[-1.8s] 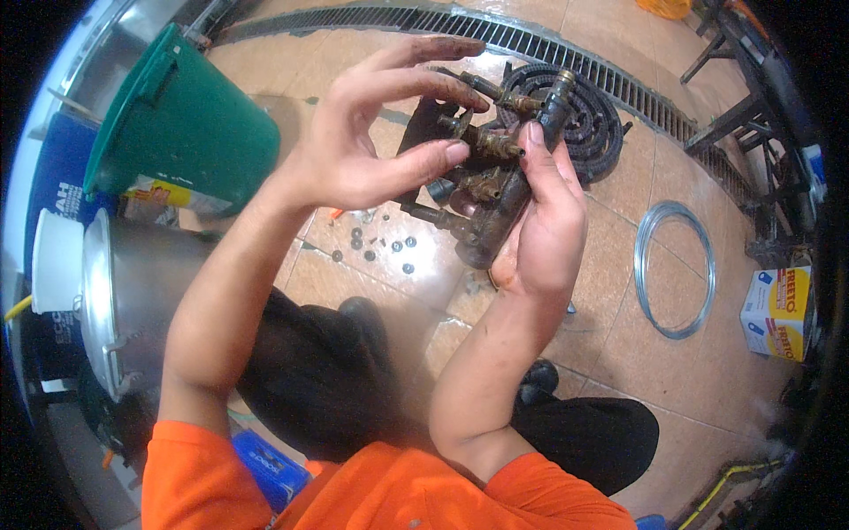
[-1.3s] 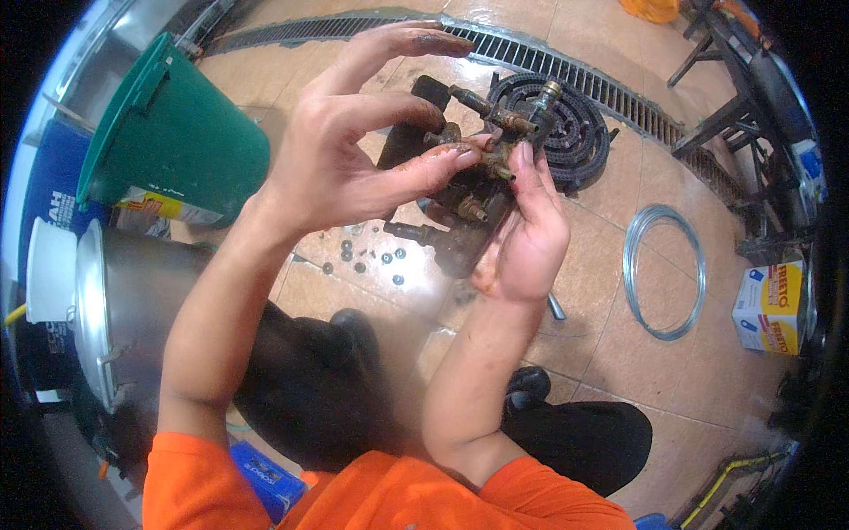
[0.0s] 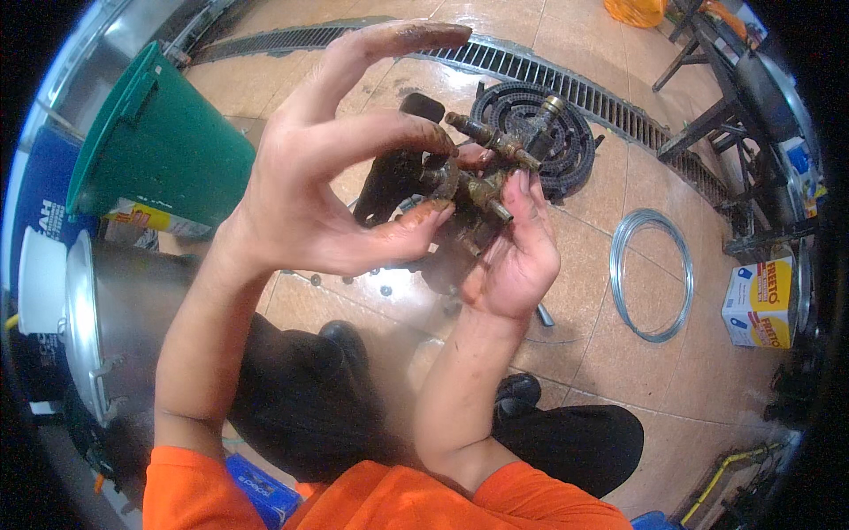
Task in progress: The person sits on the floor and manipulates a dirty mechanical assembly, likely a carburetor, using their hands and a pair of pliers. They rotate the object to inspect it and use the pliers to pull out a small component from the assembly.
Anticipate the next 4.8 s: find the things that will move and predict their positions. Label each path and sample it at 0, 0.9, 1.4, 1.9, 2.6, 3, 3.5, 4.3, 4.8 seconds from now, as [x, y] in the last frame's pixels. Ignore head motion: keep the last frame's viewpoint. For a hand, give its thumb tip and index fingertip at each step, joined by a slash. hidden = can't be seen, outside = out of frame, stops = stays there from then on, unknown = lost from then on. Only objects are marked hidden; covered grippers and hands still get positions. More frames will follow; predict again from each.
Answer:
small round metal valve cap: [447, 178] [446, 171] [436, 177] [439, 178] [446, 190] [442, 184] [445, 189] [430, 175] [435, 182]
left hand: [423, 201]/[439, 141] [422, 186]/[424, 138] [421, 190]/[409, 153] [421, 195]/[410, 153] [425, 213]/[415, 160] [433, 203]/[418, 154] [427, 211]/[430, 156] [422, 193]/[416, 148] [412, 201]/[430, 153]
right hand: [537, 181]/[505, 140] [533, 196]/[484, 140] [520, 184]/[478, 134] [548, 183]/[487, 140] [557, 187]/[489, 148] [564, 188]/[492, 140] [558, 189]/[485, 145] [548, 180]/[479, 145] [561, 182]/[489, 134]

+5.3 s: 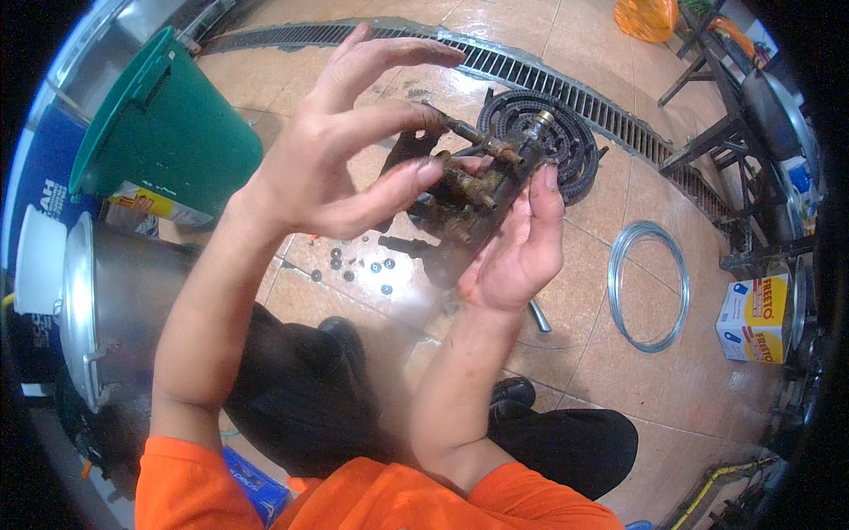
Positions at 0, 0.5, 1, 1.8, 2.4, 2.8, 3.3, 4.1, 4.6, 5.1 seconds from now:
dirty metal gas valve manifold: [467, 193] [463, 193] [462, 190] [456, 202] [456, 191] [445, 195] [447, 188] [457, 192] stops
small round metal valve cap: [439, 164] [433, 177] [432, 167] [431, 165] [431, 163] [427, 149] [422, 133] [442, 151] [438, 160] [419, 136]
left hand: [410, 169]/[415, 130] [420, 196]/[419, 147] [420, 189]/[410, 143] [417, 180]/[420, 137] [413, 175]/[423, 135] [425, 154]/[403, 131] [426, 124]/[419, 116] [428, 169]/[434, 119] [421, 188]/[433, 131] [394, 151]/[412, 105]
right hand: [560, 175]/[492, 144] [552, 177]/[493, 146] [547, 156]/[470, 147] [554, 164]/[477, 156] [543, 150]/[470, 138] [537, 130]/[470, 101] [532, 138]/[471, 105] [552, 150]/[485, 130] [556, 153]/[487, 145] [559, 155]/[491, 146]

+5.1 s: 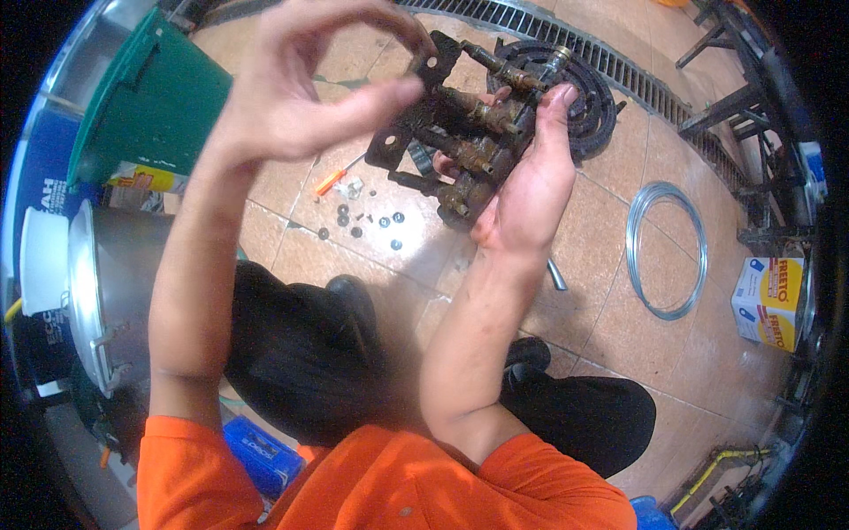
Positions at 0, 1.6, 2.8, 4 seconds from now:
dirty metal gas valve manifold: [471, 130] [435, 196] [441, 193] [450, 187]
small round metal valve cap: [418, 69] [327, 215] stops
left hand: [390, 86]/[409, 37] [325, 223]/[324, 209] [321, 223]/[318, 206] [318, 218]/[314, 202]
right hand: [580, 94]/[502, 83] [468, 156]/[424, 166] [469, 156]/[433, 168] [471, 153]/[433, 162]

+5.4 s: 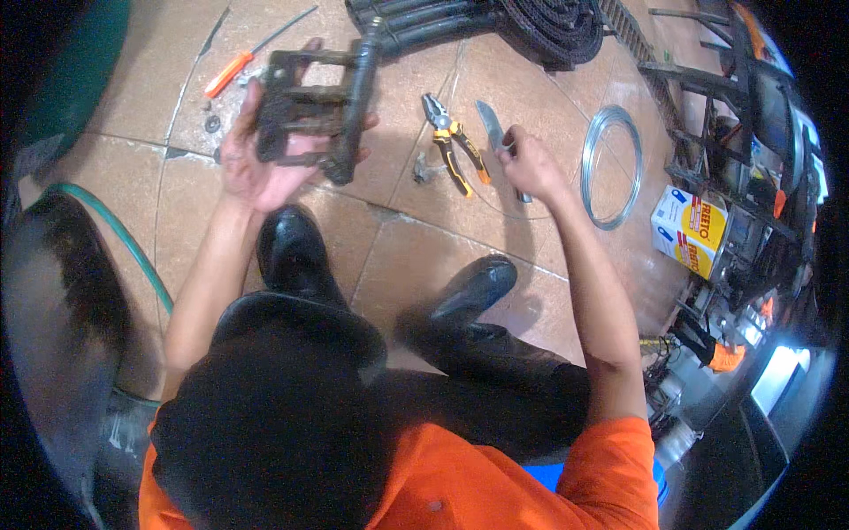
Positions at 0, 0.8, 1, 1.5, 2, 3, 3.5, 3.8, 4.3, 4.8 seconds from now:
dirty metal gas valve manifold: [318, 106] [325, 117] [328, 119] [310, 108] [320, 111] [315, 95] [338, 101] [346, 104] [354, 112] [351, 120]
yellow and black pliers: [448, 136] [448, 136] [448, 136] [449, 136] [452, 135] [480, 104] [424, 159] [421, 171] [424, 187] [427, 202]
left hand: [247, 80]/[323, 43] [247, 86]/[336, 58] [253, 85]/[337, 60] [243, 81]/[314, 50] [259, 84]/[324, 58] [266, 75]/[321, 36] [316, 87]/[347, 47] [324, 100]/[360, 55] [322, 122]/[372, 75] [331, 114]/[385, 78]
right hand: [495, 152]/[507, 144] [461, 171]/[470, 172] [483, 160]/[490, 162] [455, 187]/[470, 165] [456, 182]/[464, 159] [513, 196]/[471, 160] [462, 216]/[427, 192] [470, 237]/[411, 200] [498, 244]/[431, 218] [500, 268]/[467, 241]

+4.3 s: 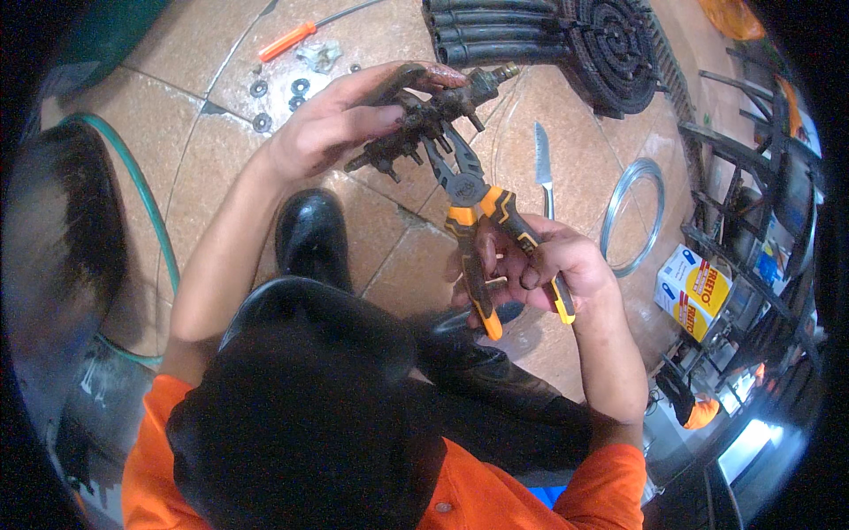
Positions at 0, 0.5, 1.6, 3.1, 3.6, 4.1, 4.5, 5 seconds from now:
dirty metal gas valve manifold: [424, 117] [423, 124] [432, 234] [452, 193] [403, 131] [378, 106] [391, 125] [413, 158]
yellow and black pliers: [478, 209] [482, 227] [475, 308] [515, 226] [521, 214] [505, 214] [501, 200] [530, 171]
left hand: [393, 119]/[448, 83] [409, 114]/[463, 90] [461, 221]/[474, 201] [444, 138]/[497, 148] [372, 68]/[444, 86] [330, 51]/[414, 49] [356, 54]/[439, 68] [394, 72]/[471, 106]
right hand: [535, 281]/[474, 240] [535, 305]/[507, 271] [482, 365]/[449, 331] [518, 254]/[533, 210] [533, 268]/[527, 216] [541, 324]/[494, 276] [531, 278]/[502, 227] [575, 222]/[556, 177]

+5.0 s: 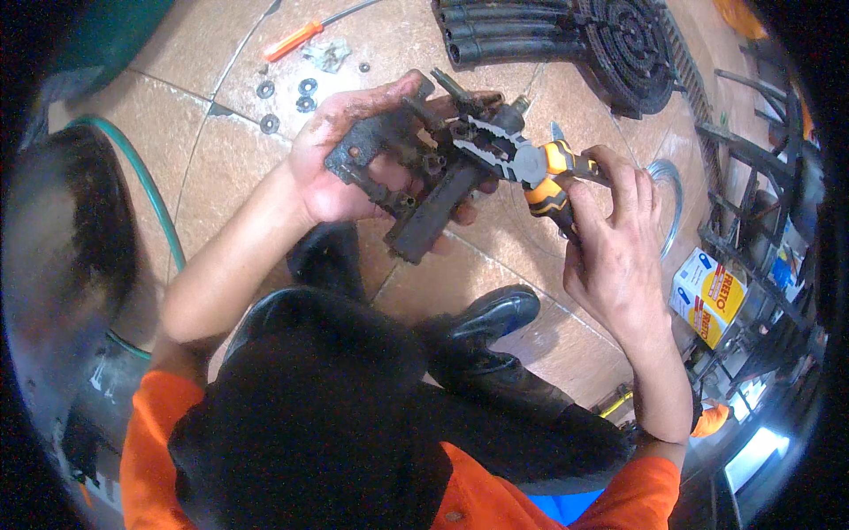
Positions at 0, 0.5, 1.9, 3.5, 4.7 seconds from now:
dirty metal gas valve manifold: [422, 162] [429, 184] [394, 70] [371, 47] [368, 23]
yellow and black pliers: [547, 175] [548, 209] [543, 205] [467, 169] [448, 124]
left hand: [400, 71]/[483, 106] [441, 101]/[509, 147] [348, 16]/[408, 1] [275, 38]/outside [264, 7]/[335, 7]
right hand: [593, 230]/[573, 182] [578, 243]/[583, 172] [551, 264]/[499, 214] [478, 216]/[497, 157] [449, 169]/[478, 126]

